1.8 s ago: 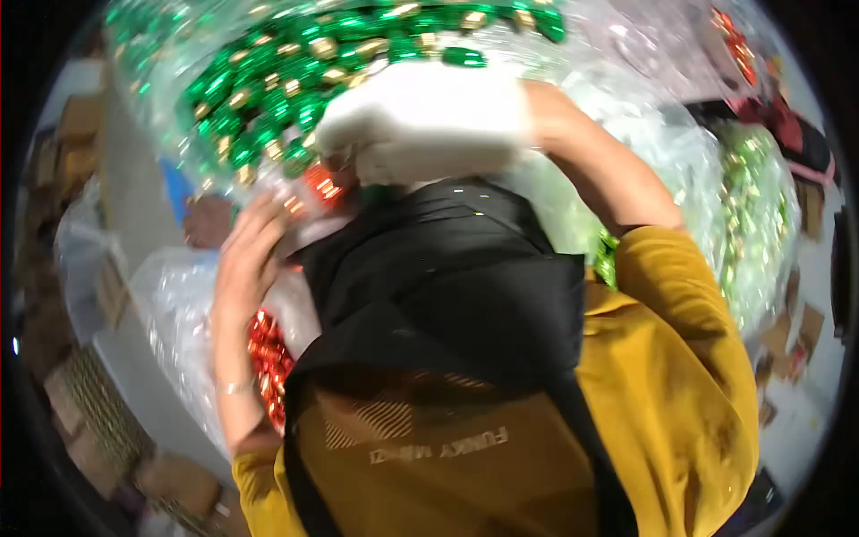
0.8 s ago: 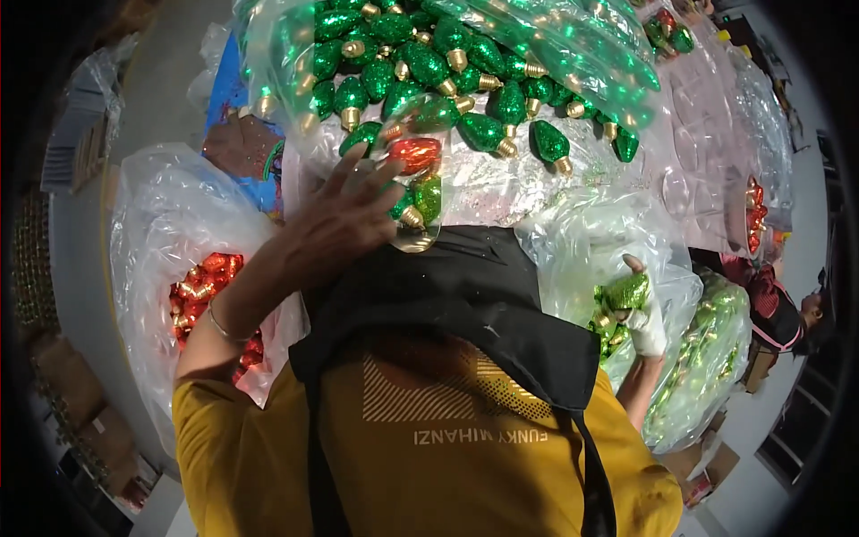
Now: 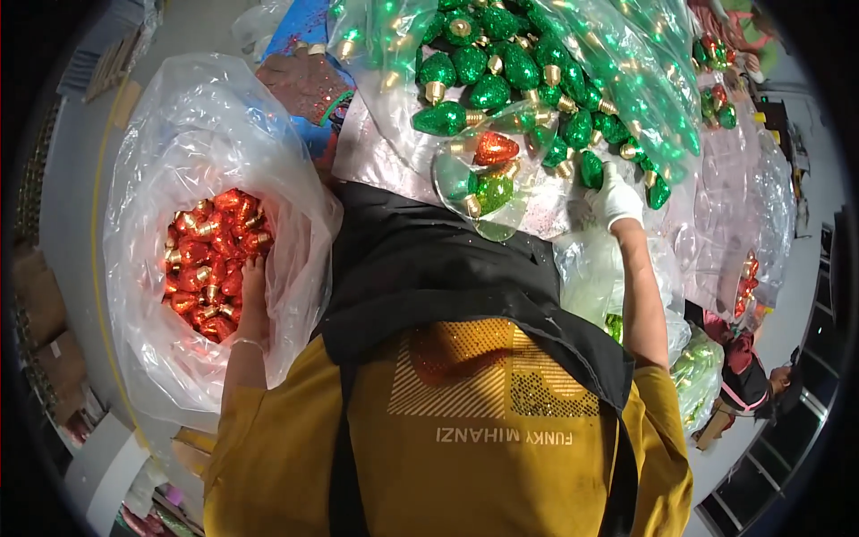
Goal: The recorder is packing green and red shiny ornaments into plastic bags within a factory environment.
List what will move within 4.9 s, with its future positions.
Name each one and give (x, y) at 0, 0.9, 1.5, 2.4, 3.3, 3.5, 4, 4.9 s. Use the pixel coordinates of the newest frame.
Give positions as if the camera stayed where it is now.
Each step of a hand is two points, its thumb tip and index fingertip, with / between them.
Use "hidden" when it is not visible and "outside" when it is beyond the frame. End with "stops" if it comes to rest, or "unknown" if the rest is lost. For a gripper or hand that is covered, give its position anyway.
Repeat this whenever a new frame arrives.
clear plastic tube container: (490, 177) (490, 177) (503, 179) (495, 184) (513, 193) (513, 187) stops
light green glitter bulb ornament: (641, 219) (580, 190) (572, 189) hidden (573, 205) (568, 196) (552, 167) (526, 188)
red glitter bulb ornament: (255, 246) (531, 170) (521, 168) (517, 203) (534, 228) (525, 223) (505, 194) (505, 194)
dark green glitter bulb ornament: (591, 169) (554, 127) (511, 130) (519, 146) (503, 161) stops
left hand: (268, 257)/(264, 248) (500, 176)/(525, 147) (483, 209)/(496, 194) (494, 207)/(507, 183) (518, 238)/(497, 222) (518, 236)/(492, 227) (508, 234)/(492, 220) (497, 232)/(495, 212)
right hand: (594, 191)/(609, 167) (559, 170)/(557, 136) (544, 163)/(547, 140) (570, 175)/(553, 145) (522, 208)/(521, 196) (543, 221)/(534, 204) (553, 163)/(569, 138) (553, 207)/(565, 196)

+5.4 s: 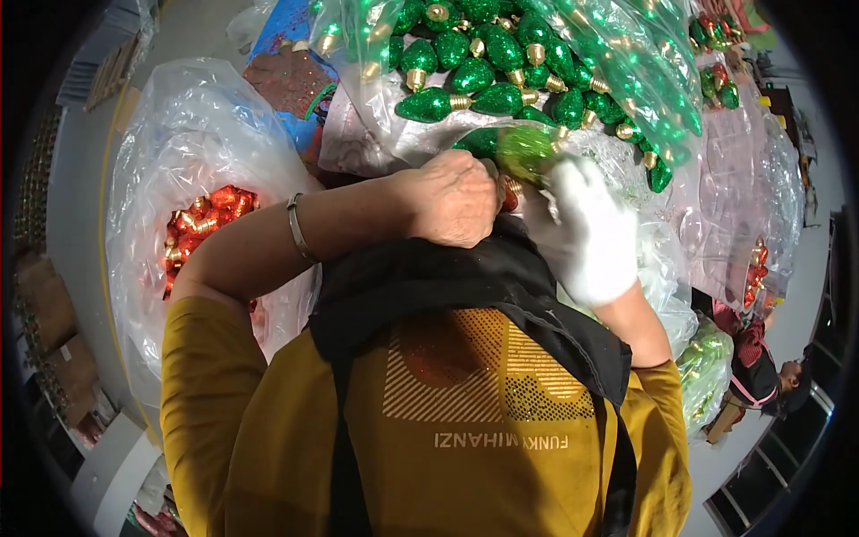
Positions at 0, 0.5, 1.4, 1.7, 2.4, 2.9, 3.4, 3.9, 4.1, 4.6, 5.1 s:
clear plastic tube container: (497, 168) (480, 155) (480, 152) (483, 159) (477, 154) (467, 153) stops
light green glitter bulb ornament: (526, 152) (466, 154) hidden hidden hidden hidden (448, 131) stops
light green glitter bulb ornament: hidden hidden hidden hidden hidden hidden (654, 315) (639, 287) (630, 272) (589, 214) (564, 158)
red glitter bulb ornament: hidden hidden hidden hidden hidden hidden hidden (252, 240) (249, 239) (490, 149) (484, 104)
dark green glitter bulb ornament: hidden hidden hidden hidden hidden hidden (577, 112) (577, 112) (575, 99) (640, 142) (526, 146)
left hand: (464, 220)/(456, 213) (462, 228)/(466, 216) (471, 134)/(478, 122) (470, 135)/(483, 130) (463, 130)/(477, 125) (457, 175)/(486, 131) (195, 190)/(198, 194) (260, 254)/(252, 252) (253, 265)/(246, 257) (465, 174)/(499, 117) (483, 118)/(504, 89)
right hand: (535, 187)/(546, 171) (500, 181)/(501, 173) (512, 142)/(507, 135) (517, 161)/(514, 156) (483, 155)/(482, 148) (602, 329)/(604, 329) (642, 303)/(644, 298) (543, 133)/(558, 120) (540, 121)/(547, 112) (596, 169)/(590, 153) (541, 170)/(552, 157)

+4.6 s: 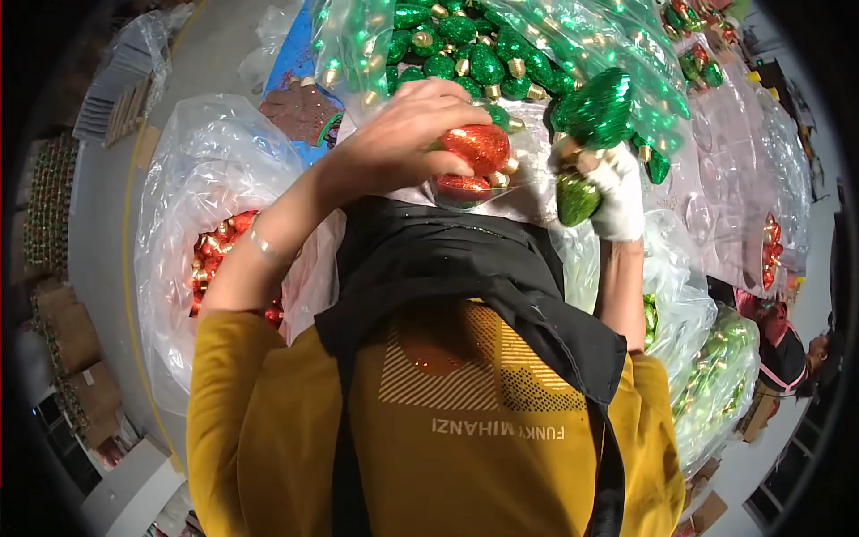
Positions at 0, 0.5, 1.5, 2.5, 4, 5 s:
clear plastic tube container: (464, 166) (464, 166) (469, 165) (481, 163) (721, 125) (691, 55)
light green glitter bulb ornament: (577, 196) (549, 150) hidden hidden hidden hidden
red glitter bulb ornament: (478, 148) (475, 114) (478, 120) (483, 129) (754, 104) hidden
dark green glitter bulb ornament: (595, 110) (502, 135) (448, 172) (469, 161) (769, 131) hidden
left hand: (457, 172)/(481, 118) (473, 125)/(490, 98) (462, 126)/(469, 107) (465, 167)/(502, 106) (501, 91)/(514, 56) (494, 93)/(498, 84)
right hand: (576, 153)/(570, 140) (529, 164)/(539, 152) (489, 165)/(483, 149) (511, 181)/(498, 164) (748, 174)/(760, 164) (724, 94)/(729, 97)

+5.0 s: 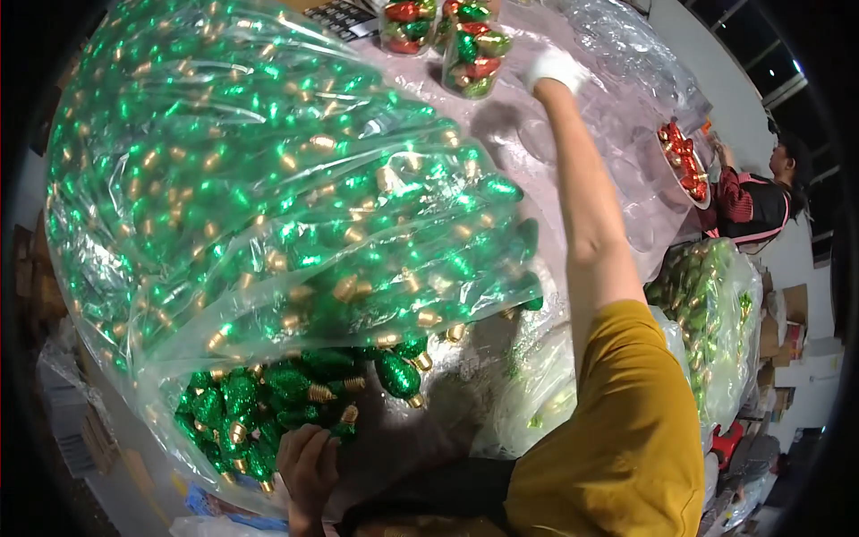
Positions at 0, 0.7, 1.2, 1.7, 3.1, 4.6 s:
clear plastic tube container: hidden (418, 463) (405, 435) stops
red glitter bulb ornament: hidden hidden hidden outside (409, 463) (332, 461)
dark green glitter bulb ornament: hidden hidden hidden hidden (407, 475) (422, 501)
left hand: (331, 436)/(325, 431) outside (288, 533)/outside outside (425, 494)/(410, 482) (358, 520)/(321, 513)
right hand: (540, 71)/(547, 65) (446, 486)/(442, 487) (450, 475)/(433, 474) (611, 371)/(610, 363) (437, 477)/(435, 462) (433, 506)/(422, 479)

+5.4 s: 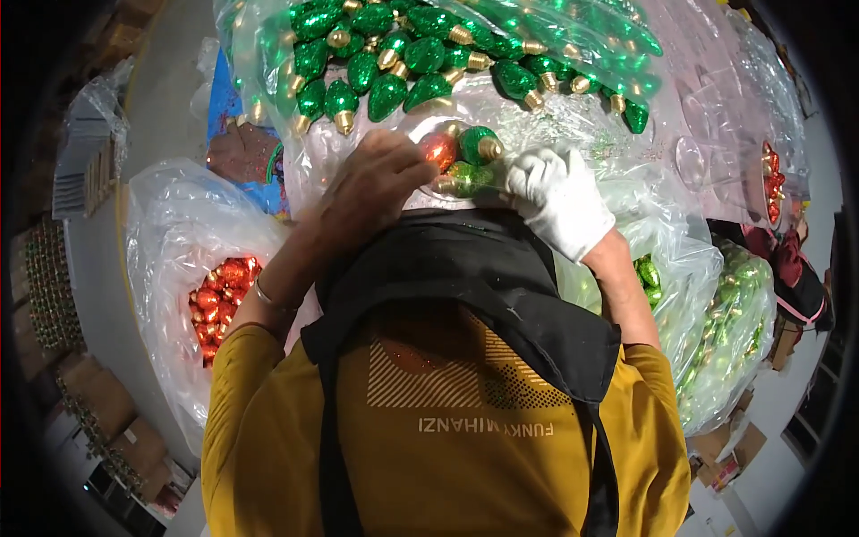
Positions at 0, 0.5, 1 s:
clear plastic tube container: (464, 150) (454, 170) (437, 173)
dark green glitter bulb ornament: (479, 145) (472, 169) hidden
left hand: (417, 181)/(431, 168) (405, 200)/(430, 185) (405, 201)/(427, 186)
right hand: (511, 190)/(517, 176) (505, 181)/(499, 171) (465, 180)/(466, 174)

